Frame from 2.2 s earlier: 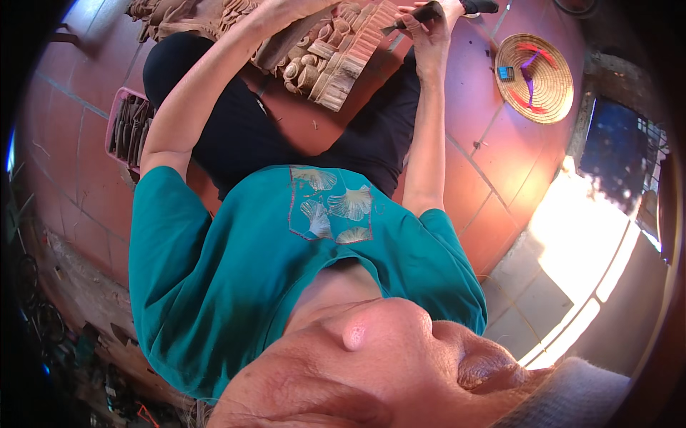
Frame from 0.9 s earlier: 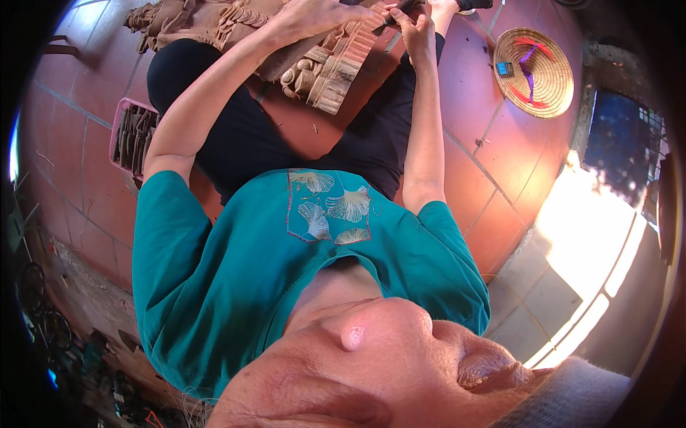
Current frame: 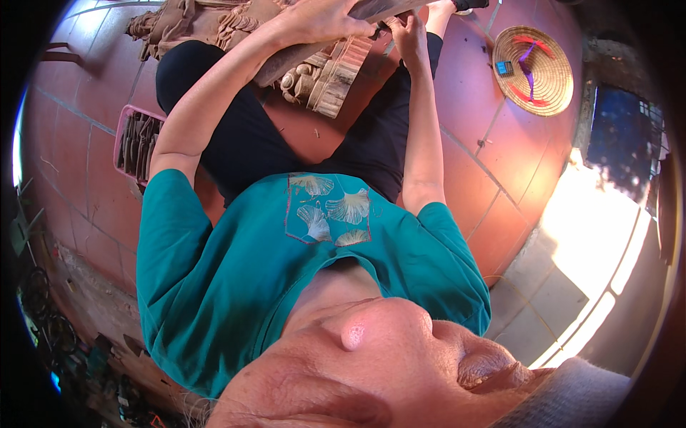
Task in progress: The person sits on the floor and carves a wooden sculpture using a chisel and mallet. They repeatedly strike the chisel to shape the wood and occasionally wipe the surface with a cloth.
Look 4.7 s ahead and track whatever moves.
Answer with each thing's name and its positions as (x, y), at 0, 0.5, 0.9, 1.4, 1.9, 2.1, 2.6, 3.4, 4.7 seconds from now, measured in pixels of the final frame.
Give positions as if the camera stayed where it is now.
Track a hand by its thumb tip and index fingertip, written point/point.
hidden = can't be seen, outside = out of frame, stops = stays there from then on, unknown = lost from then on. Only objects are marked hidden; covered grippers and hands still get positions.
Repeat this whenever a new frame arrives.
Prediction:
long wooden mallet: (334, 29) (330, 28) (330, 29) (328, 30) (345, 26) (344, 27) (342, 31) (353, 35) (364, 35)
left hand: (373, 25)/outside (370, 26)/outside (372, 26)/outside (377, 20)/outside (373, 34)/outside (371, 35)/outside (361, 42)/outside (367, 52)/(387, 2) (389, 47)/(392, 5)
right hand: (388, 14)/(387, 15) (383, 19)/(389, 10) (384, 21)/(389, 12) (379, 24)/(385, 14) (376, 27)/(382, 18) (377, 29)/(383, 20) (377, 31)/(382, 21) (385, 29)/(392, 19) (393, 23)/(402, 10)

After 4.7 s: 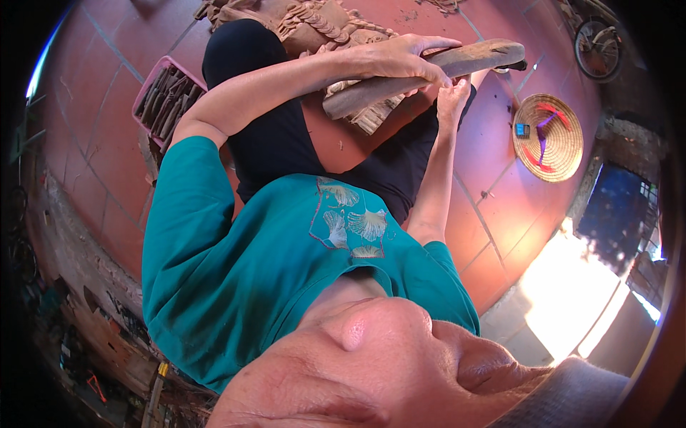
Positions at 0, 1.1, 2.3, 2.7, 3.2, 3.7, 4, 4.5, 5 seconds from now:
long wooden mallet: (427, 70) (380, 51) (406, 56) (396, 47) (393, 47) (395, 48) (398, 49) (398, 46) (391, 44)
left hand: (447, 87)/(456, 51) (426, 49)/(439, 1) (426, 71)/(444, 22) (423, 59)/(436, 11) (428, 57)/(437, 9) (430, 58)/(441, 7) (419, 62)/(435, 17) (418, 62)/(430, 15) (424, 57)/(431, 9)
right hand: (445, 66)/(456, 56) (442, 56)/(448, 51) (431, 57)/(438, 53) (435, 54)/(442, 48) (430, 52)/(437, 46) (429, 50)/(436, 46) (428, 49)/(436, 44) (425, 53)/(431, 47) (429, 48)/(437, 43)

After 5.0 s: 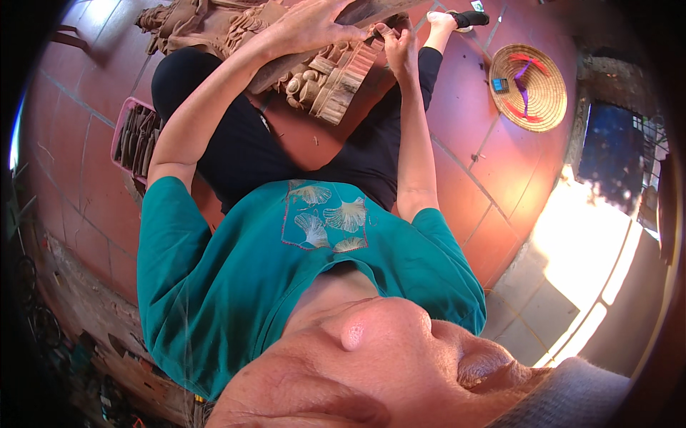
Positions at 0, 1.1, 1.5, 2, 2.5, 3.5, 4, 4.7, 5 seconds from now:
left hand: (366, 34)/outside (359, 36)/outside (364, 31)/outside (364, 34)/outside (354, 42)/outside (355, 41)/outside (361, 43)/outside (357, 52)/outside (354, 43)/outside
right hand: (377, 23)/(384, 16) (372, 26)/(376, 17) (383, 26)/(389, 19) (367, 31)/(377, 22) (366, 33)/(374, 24) (380, 32)/(387, 25) (372, 36)/(382, 26) (383, 31)/(391, 25) (387, 32)/(395, 28)

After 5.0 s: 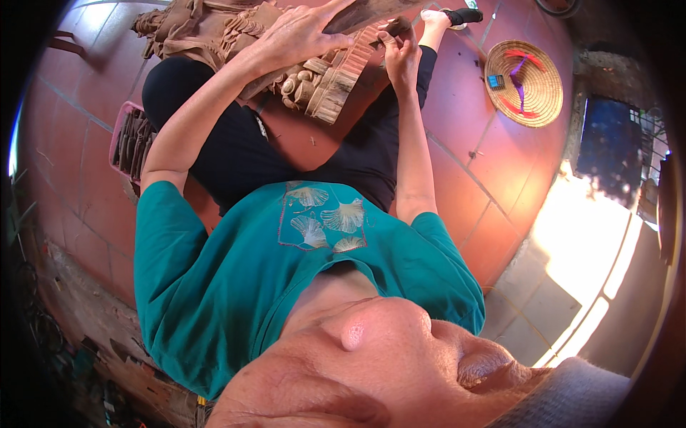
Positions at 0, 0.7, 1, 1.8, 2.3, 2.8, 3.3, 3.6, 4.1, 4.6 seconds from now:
long wooden mallet: (326, 32) (340, 41) (337, 38) (334, 35) (341, 43) (336, 38) (319, 29) (328, 32) (325, 36) (328, 23)
dark-handled chisel: (390, 34) (382, 43) (380, 39) (390, 38) (387, 44) (386, 39) (406, 34) (396, 34) (389, 31) (387, 26)
left hand: (347, 42)/outside (350, 56)/(370, 8) (361, 48)/outside (352, 47)/outside (357, 56)/(377, 7) (342, 49)/(363, 6) (343, 34)/outside (346, 43)/outside (364, 32)/outside (383, 14)/outside
right hand: (381, 31)/(389, 26) (367, 37)/(378, 28) (368, 36)/(377, 24) (379, 33)/(388, 28) (373, 37)/(383, 28) (375, 35)/(385, 27) (403, 28)/(411, 26) (390, 29)/(397, 26) (383, 23)/(389, 17) (378, 21)/(384, 17)

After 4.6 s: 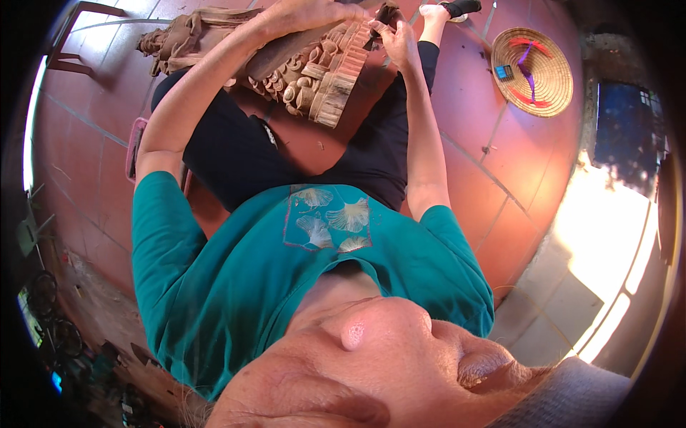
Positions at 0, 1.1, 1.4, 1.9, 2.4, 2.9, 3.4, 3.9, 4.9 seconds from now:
long wooden mallet: (313, 29) (316, 28) (321, 29) (320, 27) (324, 26) (311, 25) (322, 29) (340, 36) (312, 33)
dark-handled chisel: (379, 25) (383, 24) (379, 24) (377, 23) (378, 24) (384, 26) (383, 31) (383, 41) (394, 34)
left hand: (365, 13)/outside (354, 15)/outside (355, 20)/outside (350, 20)/outside (354, 19)/outside (350, 8)/outside (358, 18)/outside (362, 44)/outside (332, 38)/outside
right hand: (370, 21)/(376, 16) (379, 17)/(383, 15) (370, 15)/(374, 13) (369, 15)/(372, 12) (371, 12)/(372, 10) (380, 22)/(382, 18) (374, 30)/(382, 25) (370, 38)/(380, 31) (386, 33)/(390, 29)

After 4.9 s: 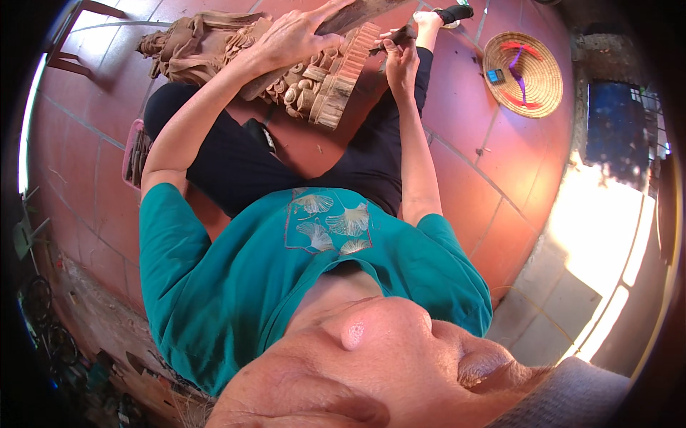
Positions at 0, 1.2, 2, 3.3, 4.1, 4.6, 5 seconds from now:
long wooden mallet: (319, 35) (330, 43) (327, 37) (326, 32) (329, 34) (332, 37) (308, 26)
dark-handled chisel: (393, 40) (378, 38) (374, 38) (377, 33) (368, 42) (376, 41) (376, 30)
left hand: (338, 40)/outside (342, 49)/(360, 7) (342, 44)/outside (339, 44)/outside (347, 48)/outside (340, 50)/(339, 7) (332, 34)/outside
right hand: (385, 39)/(390, 35) (368, 38)/(377, 32) (361, 36)/(370, 31) (369, 31)/(375, 28) (356, 39)/(362, 30) (364, 34)/(371, 23) (368, 27)/(377, 25)

